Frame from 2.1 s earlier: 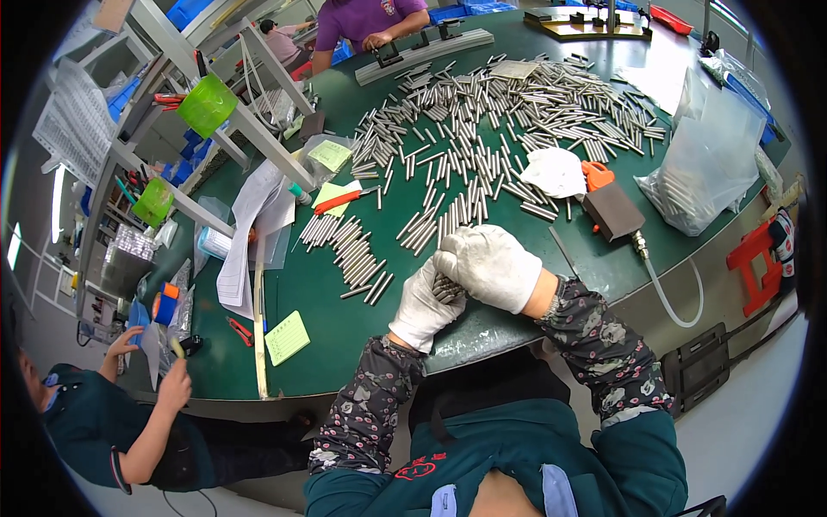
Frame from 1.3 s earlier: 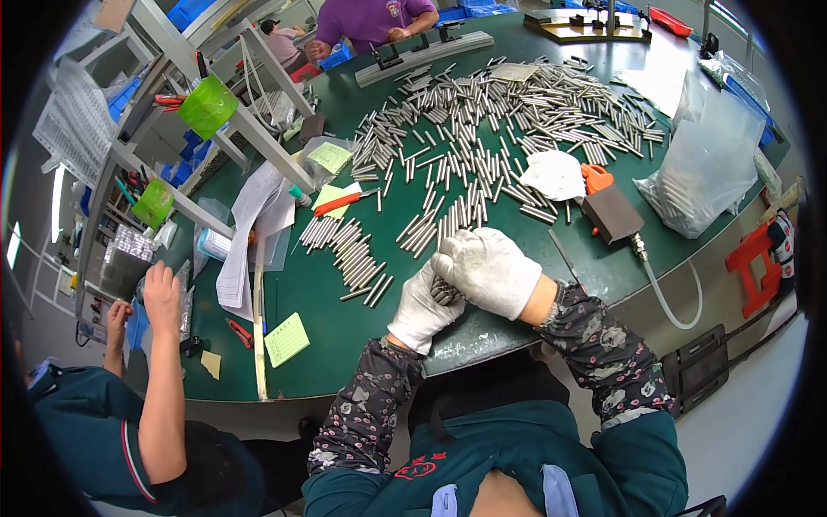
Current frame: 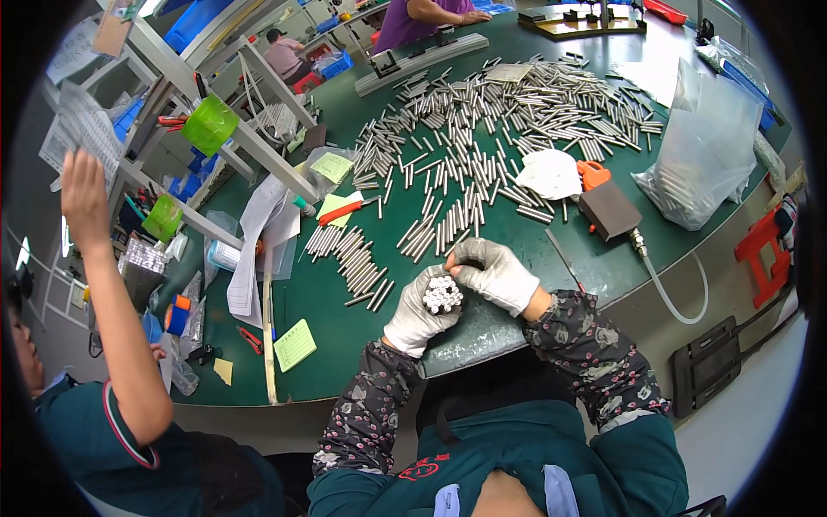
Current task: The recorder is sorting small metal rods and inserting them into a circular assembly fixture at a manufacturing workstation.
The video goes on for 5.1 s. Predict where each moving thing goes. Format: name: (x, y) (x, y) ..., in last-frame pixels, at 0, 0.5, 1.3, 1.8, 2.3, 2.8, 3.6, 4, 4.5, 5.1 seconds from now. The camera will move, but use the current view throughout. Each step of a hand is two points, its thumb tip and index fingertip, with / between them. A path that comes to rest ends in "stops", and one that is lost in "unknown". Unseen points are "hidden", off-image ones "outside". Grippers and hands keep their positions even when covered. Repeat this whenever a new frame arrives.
bundle of metal rods: (442, 295) (443, 294) (442, 290) (444, 289) (444, 291) (446, 290) (441, 286) (446, 287) (473, 332) (448, 289)
single metal rod: hidden hidden hidden hidden hidden hidden hidden (448, 257) (382, 304) (382, 304)
left hand: (461, 314)/(453, 274) (461, 307)/(453, 269) (460, 307)/(452, 269) (462, 311)/(453, 268) (462, 309)/(453, 262) (463, 311)/(455, 264) (461, 309)/(452, 268) (464, 309)/(456, 266) (481, 356)/(488, 314) (466, 302)/(453, 268)
right hand: (451, 275)/(447, 267) (453, 282)/(446, 273) (453, 279)/(446, 269) (454, 274)/(449, 266) (456, 273)/(451, 266) (461, 264)/(458, 257) (450, 270)/(440, 262) (455, 241)/(455, 235) (419, 289)/(416, 283) (470, 289)/(460, 275)

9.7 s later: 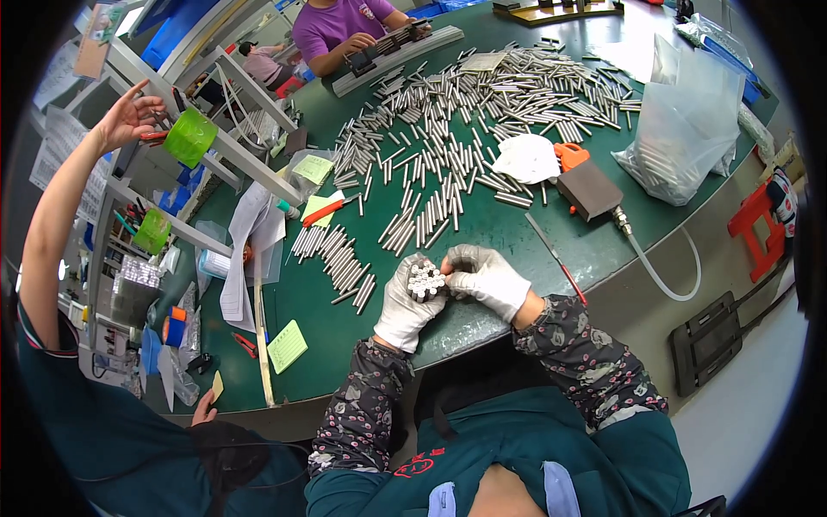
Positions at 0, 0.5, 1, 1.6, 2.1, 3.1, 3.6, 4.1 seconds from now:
bundle of metal rods: (424, 279) (425, 280) (425, 279) (447, 288) (457, 297) (421, 276) stops
left hand: (447, 294)/(428, 261) (447, 295)/(429, 261) (447, 296)/(429, 258) (463, 313)/(460, 269) (469, 321)/(472, 279) (444, 292)/(427, 256) stops
right hand: (447, 282)/(441, 274) (447, 280)/(442, 274) (444, 282)/(441, 274) (403, 231)/(399, 224) (390, 240)/(389, 240) (442, 282)/(436, 266) stops

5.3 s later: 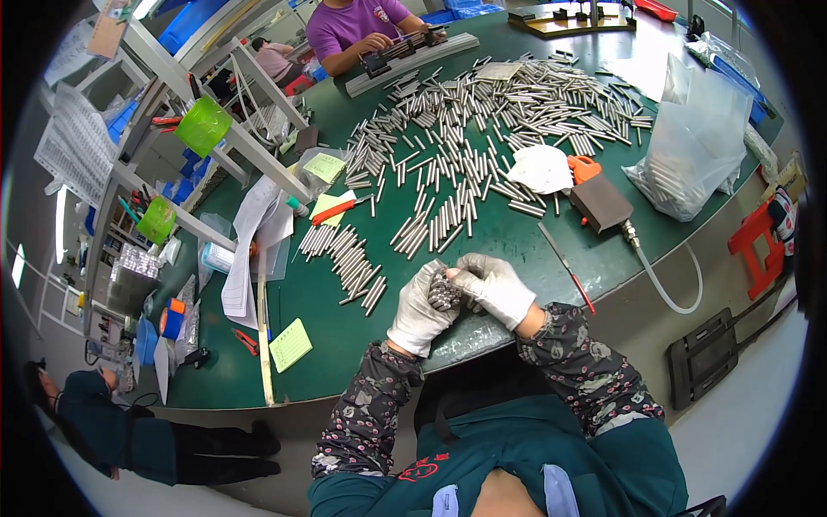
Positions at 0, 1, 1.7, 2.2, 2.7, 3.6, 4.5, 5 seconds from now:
right hand: (446, 276)/(453, 278) (453, 271)/(452, 269) (453, 275)/(450, 270) (452, 276)/(450, 270) (452, 275)/(450, 270) (454, 296)/(454, 285) (459, 275)/(457, 267) (459, 269)/(461, 260)

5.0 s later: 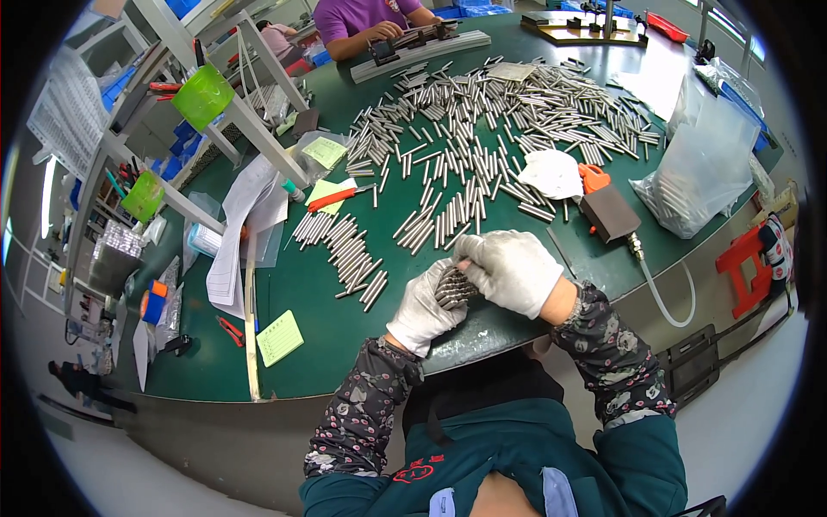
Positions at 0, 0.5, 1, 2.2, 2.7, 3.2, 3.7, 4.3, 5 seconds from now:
brown sanding block: (610, 213) (610, 213) (603, 208) (600, 232) stops
thin metal file with red handle: (567, 262) (567, 262) (567, 262) (567, 262) (567, 262) (567, 265) (555, 286) (569, 323) (523, 306)
right hand: (468, 268)/(469, 259) (457, 276)/(457, 263) (593, 226)/(610, 193) (559, 268)/(581, 215) (451, 318)/(458, 237) (571, 292)/(575, 269) (571, 314)/(567, 295) (575, 340)/(574, 314) (520, 346)/(517, 312)

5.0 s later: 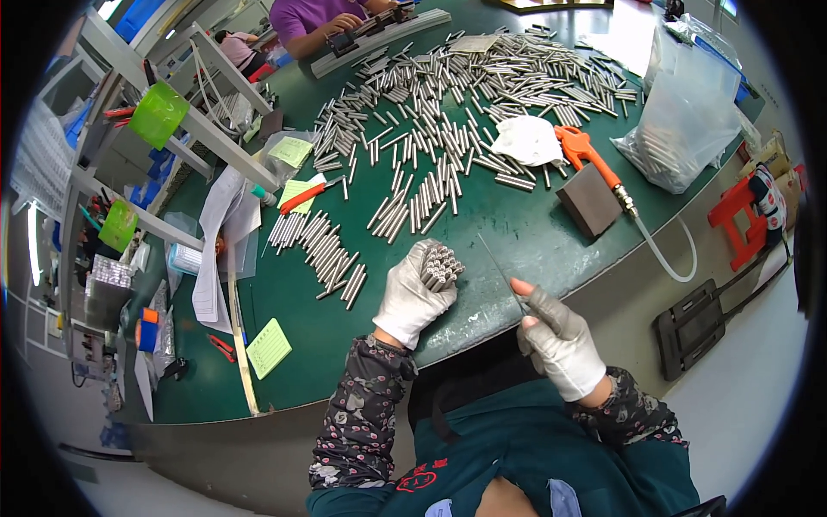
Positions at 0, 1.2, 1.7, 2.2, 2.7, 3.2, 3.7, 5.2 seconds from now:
thin metal file with red handle: (510, 286) (458, 277) (458, 271) (454, 267) (453, 262) (450, 250) (456, 261) (465, 260)
left hand: (452, 286)/(445, 251) (459, 287)/(450, 251) (453, 294)/(449, 254) (452, 296)/(446, 253) (450, 297)/(447, 255) (451, 301)/(448, 254) (448, 308)/(449, 259) (449, 298)/(445, 257)
right hand: (514, 328)/(508, 291) (492, 318)/(464, 276) (501, 302)/(460, 265) (505, 291)/(460, 257) (505, 288)/(460, 254) (498, 270)/(456, 243) (508, 270)/(461, 256) (495, 298)/(471, 260)

